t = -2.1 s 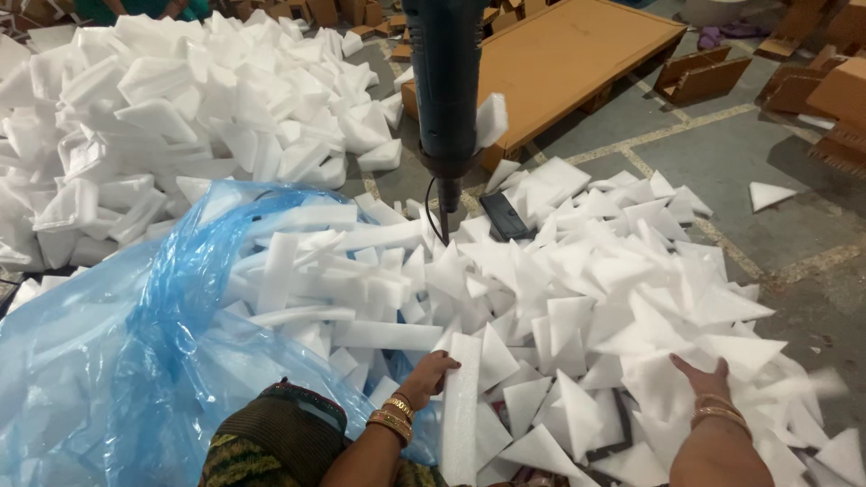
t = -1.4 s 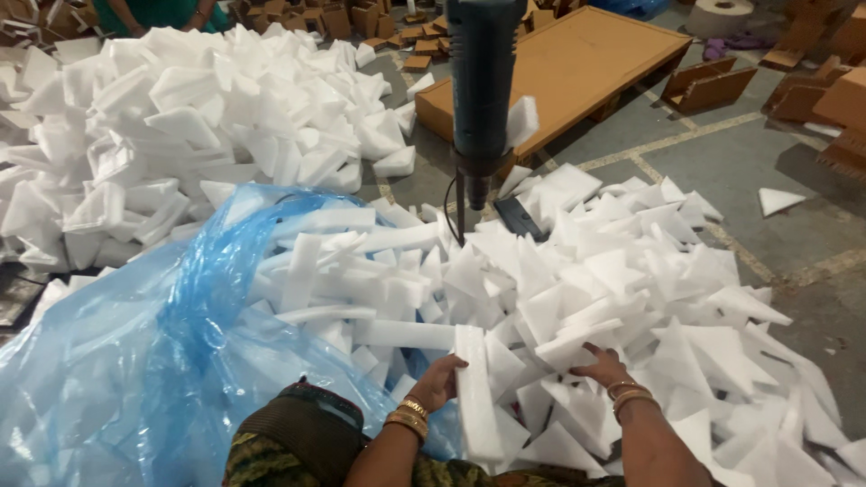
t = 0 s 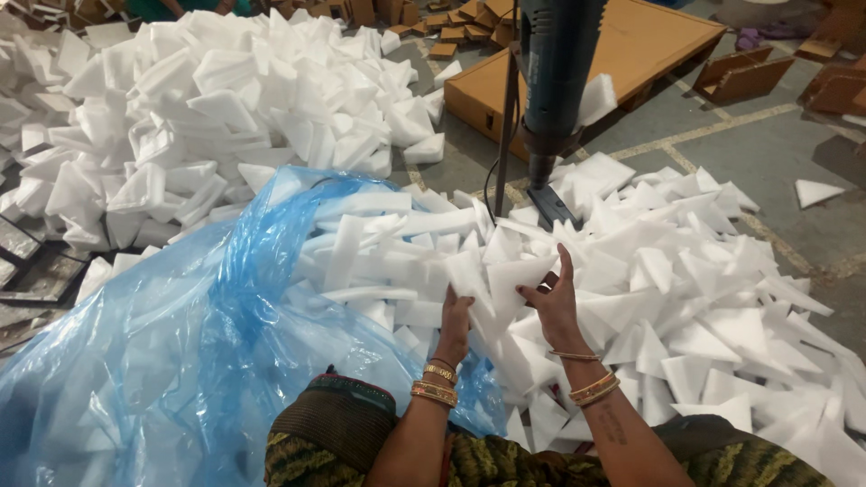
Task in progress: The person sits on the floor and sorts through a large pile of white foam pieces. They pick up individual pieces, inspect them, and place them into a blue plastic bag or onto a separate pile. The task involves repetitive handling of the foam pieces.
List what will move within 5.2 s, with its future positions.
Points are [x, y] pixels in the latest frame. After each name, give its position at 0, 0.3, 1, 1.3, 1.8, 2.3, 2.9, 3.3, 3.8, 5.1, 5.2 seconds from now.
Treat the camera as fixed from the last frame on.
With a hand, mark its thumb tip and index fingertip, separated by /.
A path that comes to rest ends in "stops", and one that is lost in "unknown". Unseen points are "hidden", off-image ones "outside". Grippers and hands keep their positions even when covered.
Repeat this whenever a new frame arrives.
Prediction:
white foam strip: [484, 318] [493, 321] [480, 321] [477, 322] [480, 326] [487, 327] [512, 306] [527, 251] [513, 304] [460, 311] [457, 316]
white foam triangle: [516, 281] [509, 277] [508, 282] [506, 284] [504, 291] [508, 290] [530, 273] [545, 217] [532, 272] [483, 315] [481, 314]
left hand: [470, 300]/[464, 275] [474, 291]/[469, 269] [456, 292]/[458, 269] [453, 275]/[457, 268] [470, 276]/[472, 260] [490, 283]/[483, 258] [492, 259]/[515, 256] [513, 201]/[530, 204] [503, 261]/[506, 239] [449, 280]/[453, 274] [446, 280]/[446, 273]
right hand: [520, 289]/[557, 246] [513, 283]/[518, 262] [523, 291]/[515, 278] [529, 293]/[518, 291] [517, 301]/[507, 269] [523, 299]/[512, 270] [541, 274]/[532, 251] [556, 219]/[548, 201] [541, 272]/[533, 247] [512, 314]/[508, 285] [539, 313]/[547, 281]

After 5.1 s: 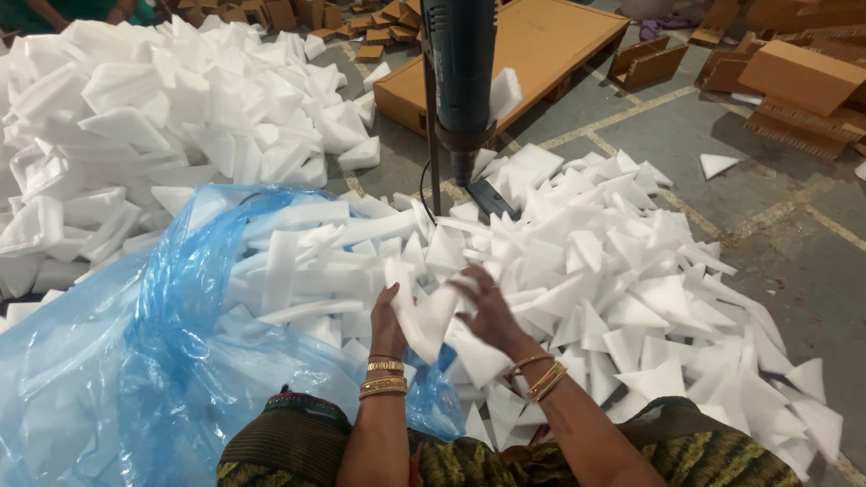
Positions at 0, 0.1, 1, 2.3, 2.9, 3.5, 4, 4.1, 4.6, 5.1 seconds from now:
white foam strip: [410, 318] [407, 323] [430, 343] [452, 320] [457, 326] [467, 288] [463, 272] [463, 285] [472, 325] [480, 329]
white foam triangle: [433, 319] [432, 318] [452, 353] [478, 348] [482, 347] [495, 312] [490, 292] [490, 306] [496, 345] [498, 360]
white foam triangle: hidden hidden hidden [478, 294] [482, 294] [487, 256] [485, 237] [483, 250] [493, 291] [507, 303]
left hand: [395, 287]/[400, 280] [392, 289]/[393, 280] [431, 300]/[429, 293] [448, 290]/[440, 265] [454, 289]/[455, 269] [453, 253]/[464, 237] [451, 237]/[459, 218] [451, 254]/[457, 233] [461, 291]/[466, 269] [485, 303]/[483, 280]
right hand: [460, 316]/[453, 287] [487, 310]/[492, 278] [539, 333]/[545, 326] [488, 291]/[481, 266] [492, 286]/[486, 266] [498, 252]/[489, 237] [495, 226]/[483, 210] [493, 241]/[482, 223] [494, 280]/[485, 256] [503, 287]/[495, 261]

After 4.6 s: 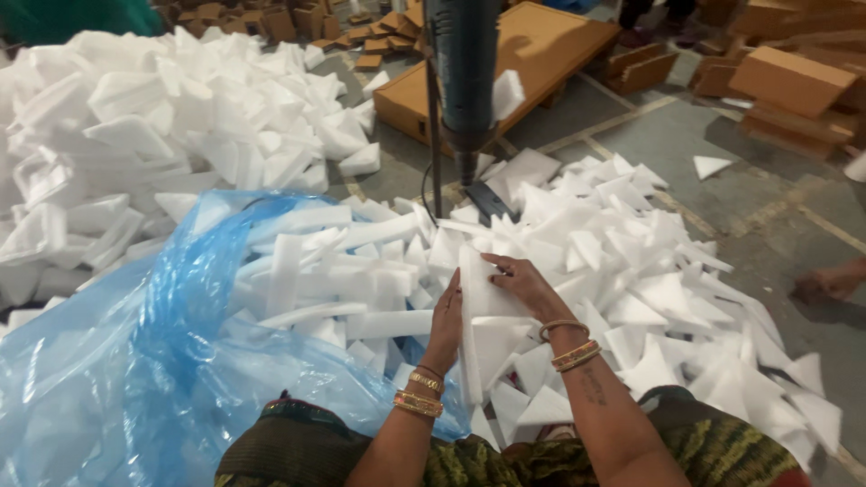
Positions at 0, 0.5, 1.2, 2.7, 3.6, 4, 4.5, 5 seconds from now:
white foam strip: [470, 325] [477, 329] [477, 338] [496, 307] [478, 249] [458, 226] [478, 285] [507, 305]
white foam triangle: [494, 344] [496, 359] [465, 364] [480, 317] [460, 260] [443, 236] [463, 298] [492, 316]
white foam triangle: [490, 291] [504, 302] [465, 288] [504, 297] [485, 241] [468, 219] [484, 279] hidden
left hand: [459, 291]/[462, 269] [482, 303]/[479, 280] [471, 308]/[499, 302] [476, 303]/[470, 271] [454, 244]/[452, 216] [435, 215]/[433, 189] [461, 279]/[459, 251] [494, 298]/[495, 264]
right hand: [491, 280]/[481, 256] [499, 286]/[491, 261] [519, 284]/[502, 255] [497, 270]/[487, 265] [482, 217]/[472, 212] [462, 195]/[449, 187] [481, 252]/[467, 233] [513, 274]/[504, 249]

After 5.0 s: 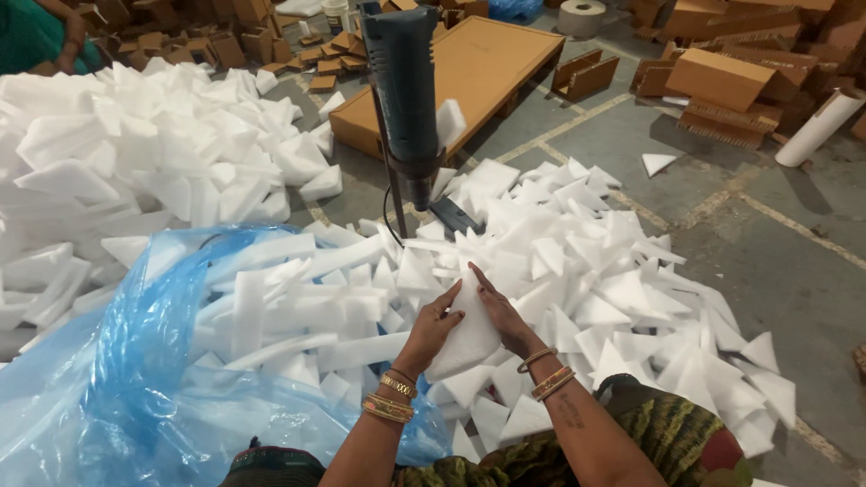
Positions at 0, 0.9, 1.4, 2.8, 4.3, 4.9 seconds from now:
white foam strip: [476, 322] [486, 333] [467, 339] [463, 330] [441, 271] [434, 295]
white foam triangle: [463, 334] [473, 345] [461, 353] [447, 344] [424, 286] [421, 311]
white foam triangle: hidden hidden hidden [469, 321] [448, 265] hidden
left hand: [463, 316]/[462, 282] [476, 323]/[475, 286] [436, 303]/[449, 294] [451, 340]/[437, 288] [415, 285]/[412, 241] [419, 307]/[412, 257]
right hand: [480, 292]/[469, 267] [477, 288]/[467, 276] [451, 314]/[452, 278] [459, 291]/[451, 282] [436, 232]/[425, 228] [428, 251]/[411, 247]

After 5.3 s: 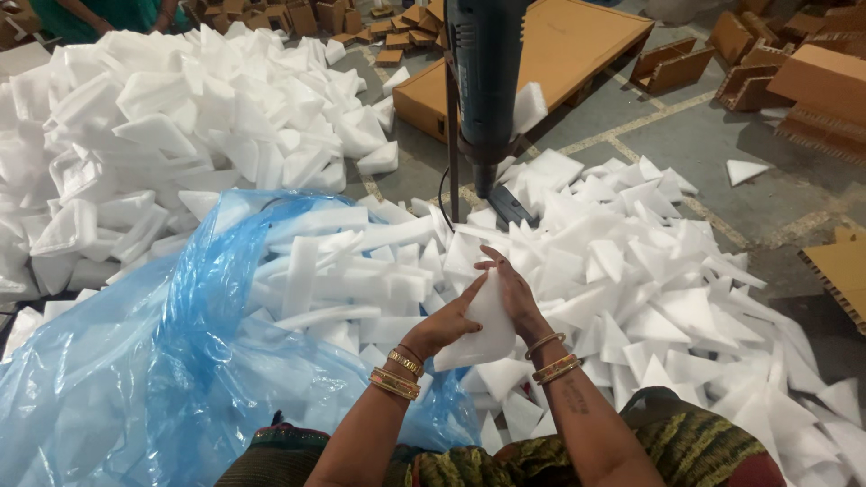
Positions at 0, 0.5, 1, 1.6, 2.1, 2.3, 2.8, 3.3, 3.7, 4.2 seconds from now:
white foam strip: [492, 319] [499, 336] [490, 312] [492, 318] [509, 309] [504, 304] [505, 304] [488, 299] [473, 257] [495, 293]
white foam triangle: [478, 333] [485, 350] [474, 325] [479, 325] [502, 309] [498, 308] [498, 307] [480, 303] [465, 262] [486, 298]
left hand: [480, 330]/[486, 273] [485, 348]/[499, 290] [467, 326]/[474, 271] [463, 322]/[468, 276] [456, 321]/[458, 269] [449, 317]/[454, 270] [451, 317]/[453, 274] [453, 319]/[461, 284] [446, 282]/[445, 249] [461, 306]/[470, 276]
right hand: [503, 259]/[482, 250] [534, 253]/[501, 242] [517, 262]/[487, 253] [510, 268]/[485, 270] [549, 257]/[525, 259] [556, 257]/[533, 261] [566, 258]/[538, 260] [531, 238]/[507, 250] [511, 191]/[480, 208] [527, 239]/[503, 249]

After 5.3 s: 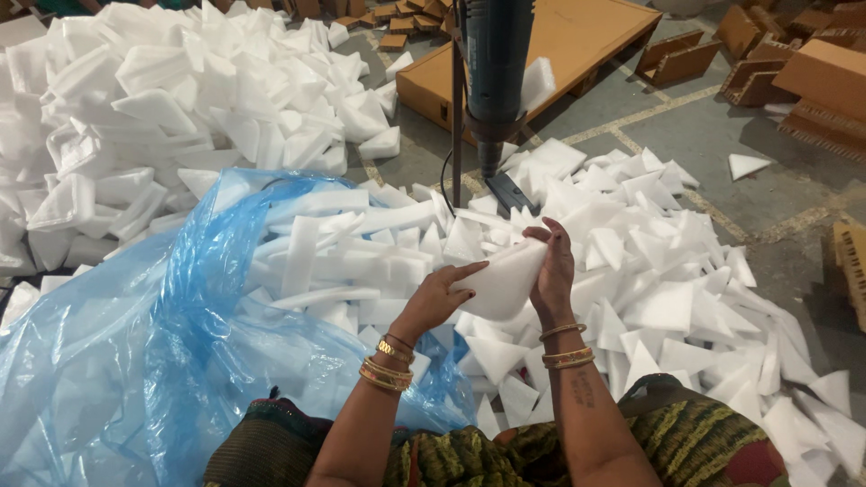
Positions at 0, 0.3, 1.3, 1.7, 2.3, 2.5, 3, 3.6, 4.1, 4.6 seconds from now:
white foam strip: [509, 280] [491, 265] [502, 259] [492, 266] [324, 141] hidden hidden hidden hidden hidden
white foam triangle: [501, 287] [494, 278] [503, 273] [492, 278] [324, 148] hidden hidden hidden hidden hidden
white foam triangle: [511, 260] [490, 251] [502, 247] [492, 255] [325, 133] hidden hidden hidden hidden hidden
white foam strip: hidden hidden hidden hidden [410, 308] [410, 308] [410, 308] [410, 308] [421, 317] [424, 279]
left hand: [472, 294]/[486, 262] [471, 290]/[480, 265] [469, 270]/[453, 233] [460, 268]/[455, 249] [312, 214]/[285, 207] [302, 195]/[271, 179] [429, 297]/[425, 285] [437, 330]/[430, 313] [416, 325]/[415, 315] [426, 314]/[417, 293]
right hand: [558, 233]/[540, 225] [532, 244]/[534, 221] [548, 252]/[541, 232] [535, 258]/[523, 243] [525, 288]/[520, 283] [518, 292]/[514, 288] [520, 322]/[526, 315] [494, 378]/[502, 349] [483, 391]/[482, 362] [484, 336]/[496, 329]

